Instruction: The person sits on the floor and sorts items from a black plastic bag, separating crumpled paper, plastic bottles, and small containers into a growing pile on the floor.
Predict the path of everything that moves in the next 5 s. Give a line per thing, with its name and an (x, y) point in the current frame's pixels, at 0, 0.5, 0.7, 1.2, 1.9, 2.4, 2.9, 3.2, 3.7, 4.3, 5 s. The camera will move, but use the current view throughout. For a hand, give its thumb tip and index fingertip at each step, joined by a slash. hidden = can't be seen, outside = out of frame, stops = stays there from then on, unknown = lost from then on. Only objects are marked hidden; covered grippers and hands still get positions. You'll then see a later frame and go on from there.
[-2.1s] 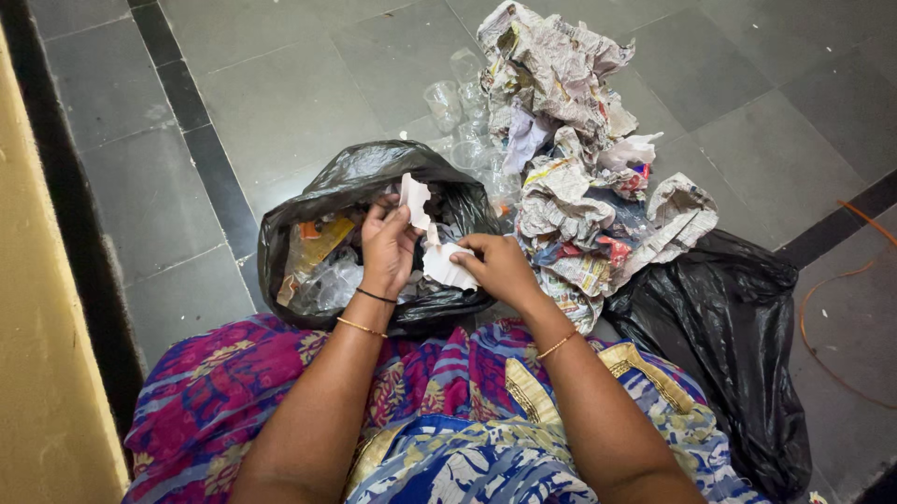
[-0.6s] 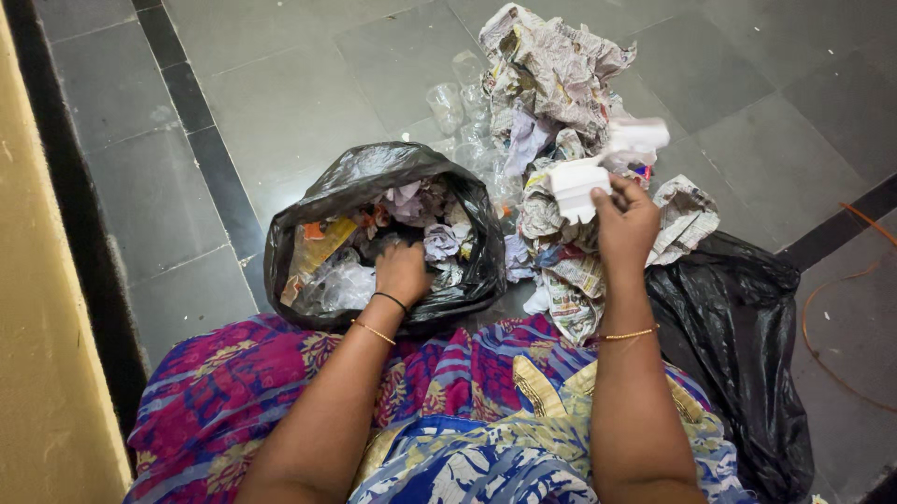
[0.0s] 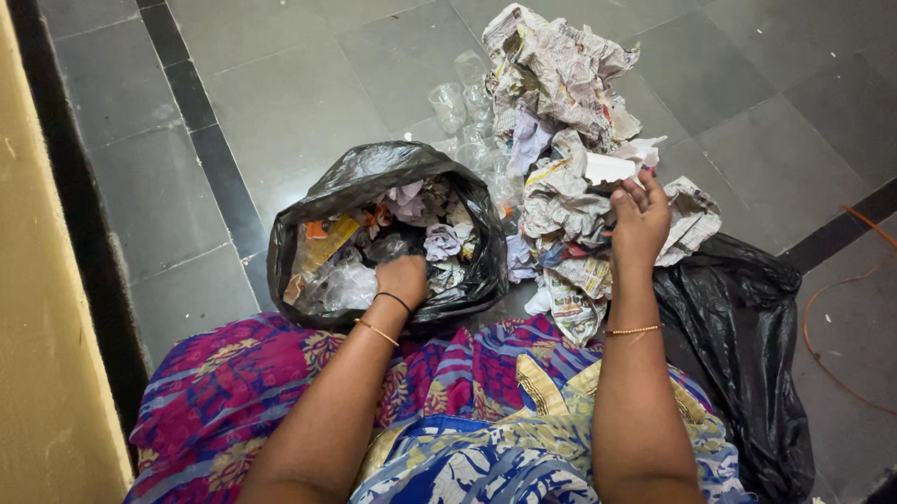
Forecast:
crumpled pale lavender paper: (442, 241) (440, 247) (436, 237) (459, 233) (460, 240) (452, 238) (464, 244) (477, 245) (482, 230) (493, 213) (614, 165)
left hand: (417, 279)/(416, 275) (424, 232)/(420, 226) (427, 225)/(426, 217) (445, 228)/(449, 211) (449, 240)/(448, 201) (438, 233)/(439, 191) (451, 231)/(448, 210) (477, 273)/(475, 242) (458, 251)/(459, 218) (440, 228)/(435, 220) (444, 294)/(448, 270)
right hand: (618, 193)/(640, 172) (592, 194)/(603, 177) (555, 200)/(560, 188) (468, 254)/(473, 215) (488, 244)/(486, 223) (475, 237)/(465, 229) (465, 251)/(471, 240) (487, 231)/(486, 223) (519, 206)/(520, 202) (559, 208)/(557, 208) (629, 190)/(641, 172)

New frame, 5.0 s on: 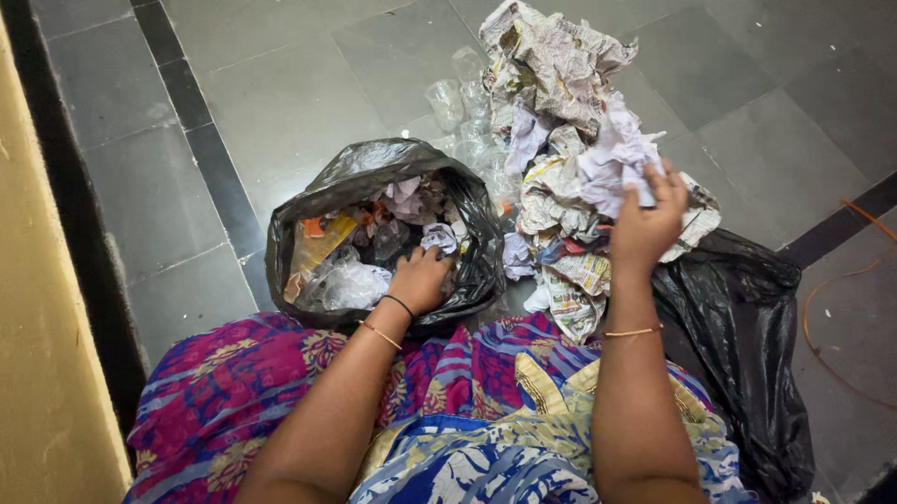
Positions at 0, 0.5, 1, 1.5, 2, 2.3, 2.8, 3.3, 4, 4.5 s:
crumpled pale lavender paper: (617, 161) (598, 153) (595, 170) (594, 157) (616, 160) stops
newspaper piece with red and green print: hidden hidden (452, 261) (454, 242) (457, 229) (460, 229) (461, 218) (467, 238) (483, 231) (554, 189)
left hand: (444, 291)/(449, 267) (442, 288)/(440, 270) (437, 267)/(437, 263) (445, 233)/(445, 231) (438, 221)/(446, 219) (441, 222)/(449, 222) (416, 209)/(428, 197) (408, 205)/(421, 205) (436, 214)/(439, 213) (456, 236)/(456, 237)
right hand: (631, 187)/(644, 168) (565, 214)/(588, 187) (552, 229)/(576, 202) (571, 203)/(589, 185) (470, 236)/(479, 208) (474, 235)/(475, 234) (515, 210)/(512, 217) (522, 203)/(519, 206) (522, 221)/(518, 220) (604, 194)/(599, 174)

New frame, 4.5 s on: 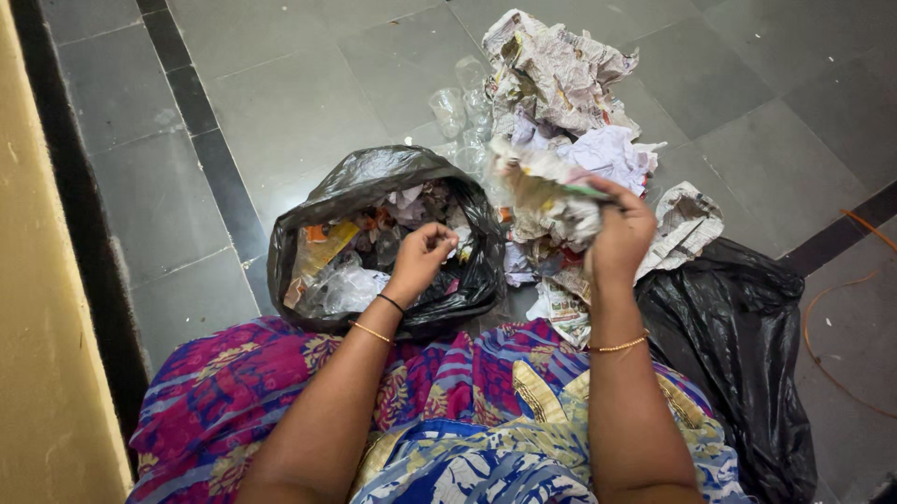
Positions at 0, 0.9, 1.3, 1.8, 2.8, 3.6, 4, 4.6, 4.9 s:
newspaper piece with red and green print: (551, 196) (608, 159) (605, 174) (616, 164) (626, 167) stops
crumpled pale lavender paper: hidden (439, 250) (441, 256) (441, 254) (471, 236) (508, 215) (521, 224) (565, 224) (631, 198)
left hand: (454, 242)/(454, 244) (447, 286)/(445, 262) (435, 277)/(442, 268) (432, 258)/(431, 261) (452, 245)/(458, 238) (441, 237)/(444, 236) (434, 235)/(436, 232) (432, 231)/(432, 230) (425, 231)/(426, 229)
right hand: (600, 200)/(594, 181) (566, 220)/(584, 195) (545, 230)/(566, 211) (575, 204)/(592, 192) (485, 237)/(488, 228) (564, 205)/(556, 198) (596, 199)/(593, 193) (648, 189)/(645, 181) (701, 190)/(700, 177)

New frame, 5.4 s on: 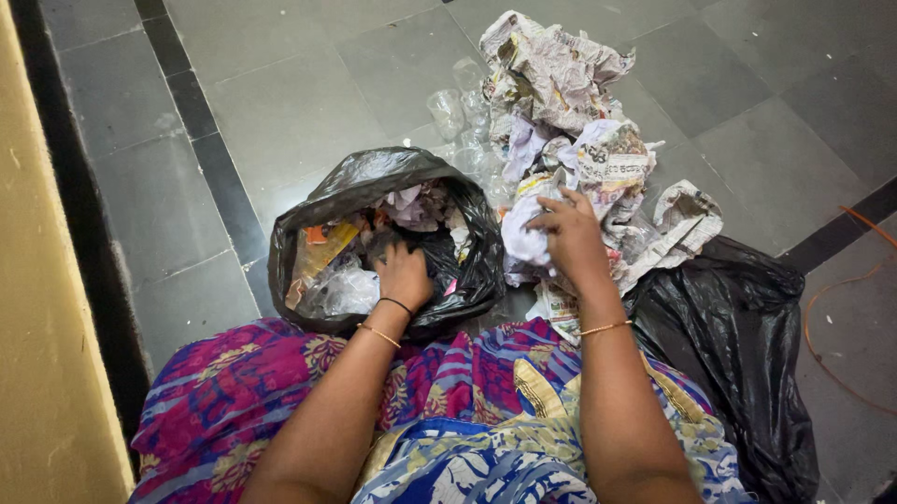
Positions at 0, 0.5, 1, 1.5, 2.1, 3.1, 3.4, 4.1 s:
crumpled pale lavender paper: (530, 228) (504, 266) (519, 261) (584, 182) (595, 186) (600, 192) stops
crushed clear plastic cup: hidden hidden hidden hidden hidden (443, 226) (459, 226) (465, 234)
left hand: (421, 277)/(418, 261) (407, 265)/(398, 245) (403, 272)/(399, 262) (402, 270)/(403, 268) (403, 273)/(406, 268) (421, 221)/(427, 213) (436, 232)/(431, 219) (440, 227)/(457, 236)
right hand: (550, 233)/(530, 224) (509, 289)/(496, 224) (533, 236)/(529, 226) (575, 213)/(597, 180) (532, 254)/(560, 217) (480, 246)/(483, 227) (489, 227)/(480, 232) (481, 234)/(486, 218)

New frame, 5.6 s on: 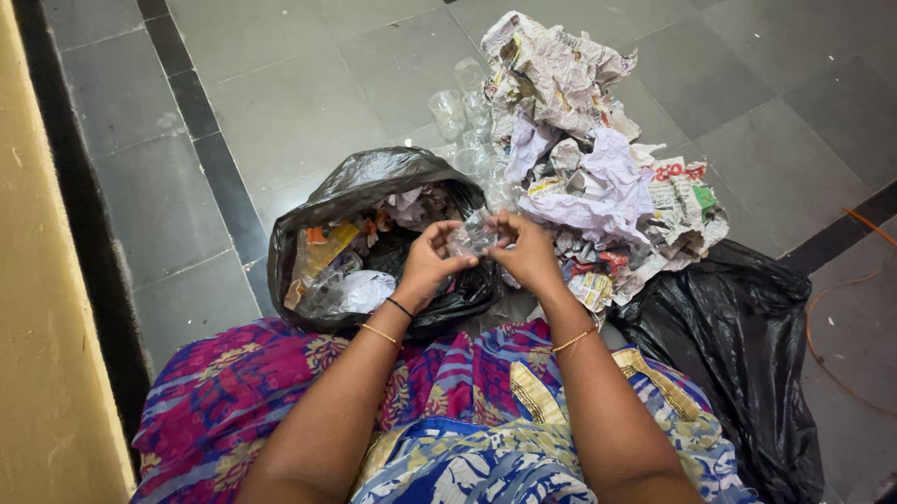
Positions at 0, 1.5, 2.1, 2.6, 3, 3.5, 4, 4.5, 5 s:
crushed clear plastic cup: (474, 235) (462, 246) (459, 248) (456, 255) (471, 236) (464, 235) (457, 226) (471, 214) (562, 182)
left hand: (473, 263)/(461, 226) (433, 222)/(462, 237) (438, 226)/(468, 245) (427, 224)/(465, 230) (469, 251)/(461, 219) (461, 247)/(460, 212) (436, 224)/(450, 214) (440, 229)/(453, 221) (441, 242)/(438, 236)
right hand: (488, 251)/(490, 223) (474, 273)/(476, 240) (472, 251)/(461, 262) (472, 262)/(458, 269) (492, 228)/(479, 223) (488, 244)/(468, 229) (472, 248)/(462, 238) (493, 225)/(484, 220) (569, 202)/(583, 175)

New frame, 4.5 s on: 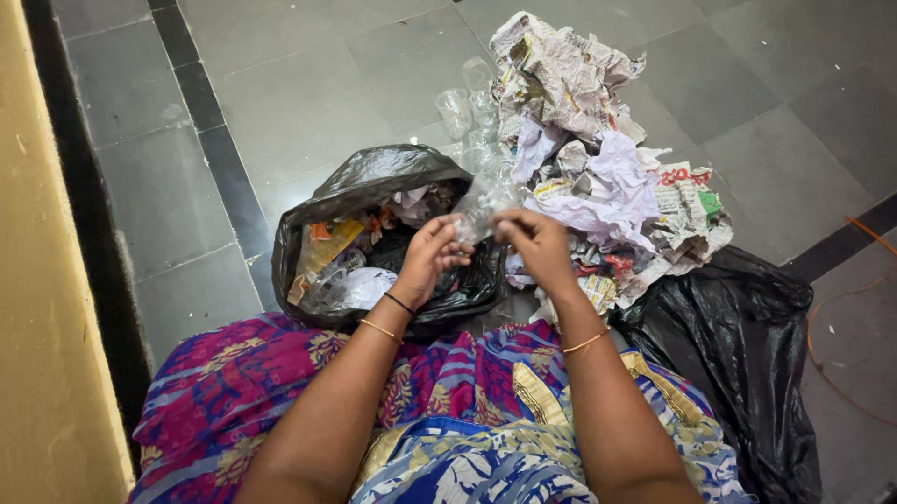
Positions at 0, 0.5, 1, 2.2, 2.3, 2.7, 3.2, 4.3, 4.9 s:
crushed clear plastic cup: (481, 213) (574, 184) (562, 184) stops
left hand: (449, 228)/(462, 220) (449, 240)/(446, 234) (437, 269)/(435, 257) (466, 243)/(460, 246) (464, 238)/(457, 243) (459, 233)/(453, 214) (468, 237)/(461, 211) (450, 224)/(464, 225) (450, 224)/(468, 232)
right hand: (502, 225)/(494, 219) (580, 204)/(595, 177) (552, 203)/(551, 192) (471, 264)/(475, 250) (472, 256)/(476, 247) (485, 243)/(488, 235) (497, 230)/(485, 224) (485, 243)/(488, 223) (485, 237)/(473, 242)

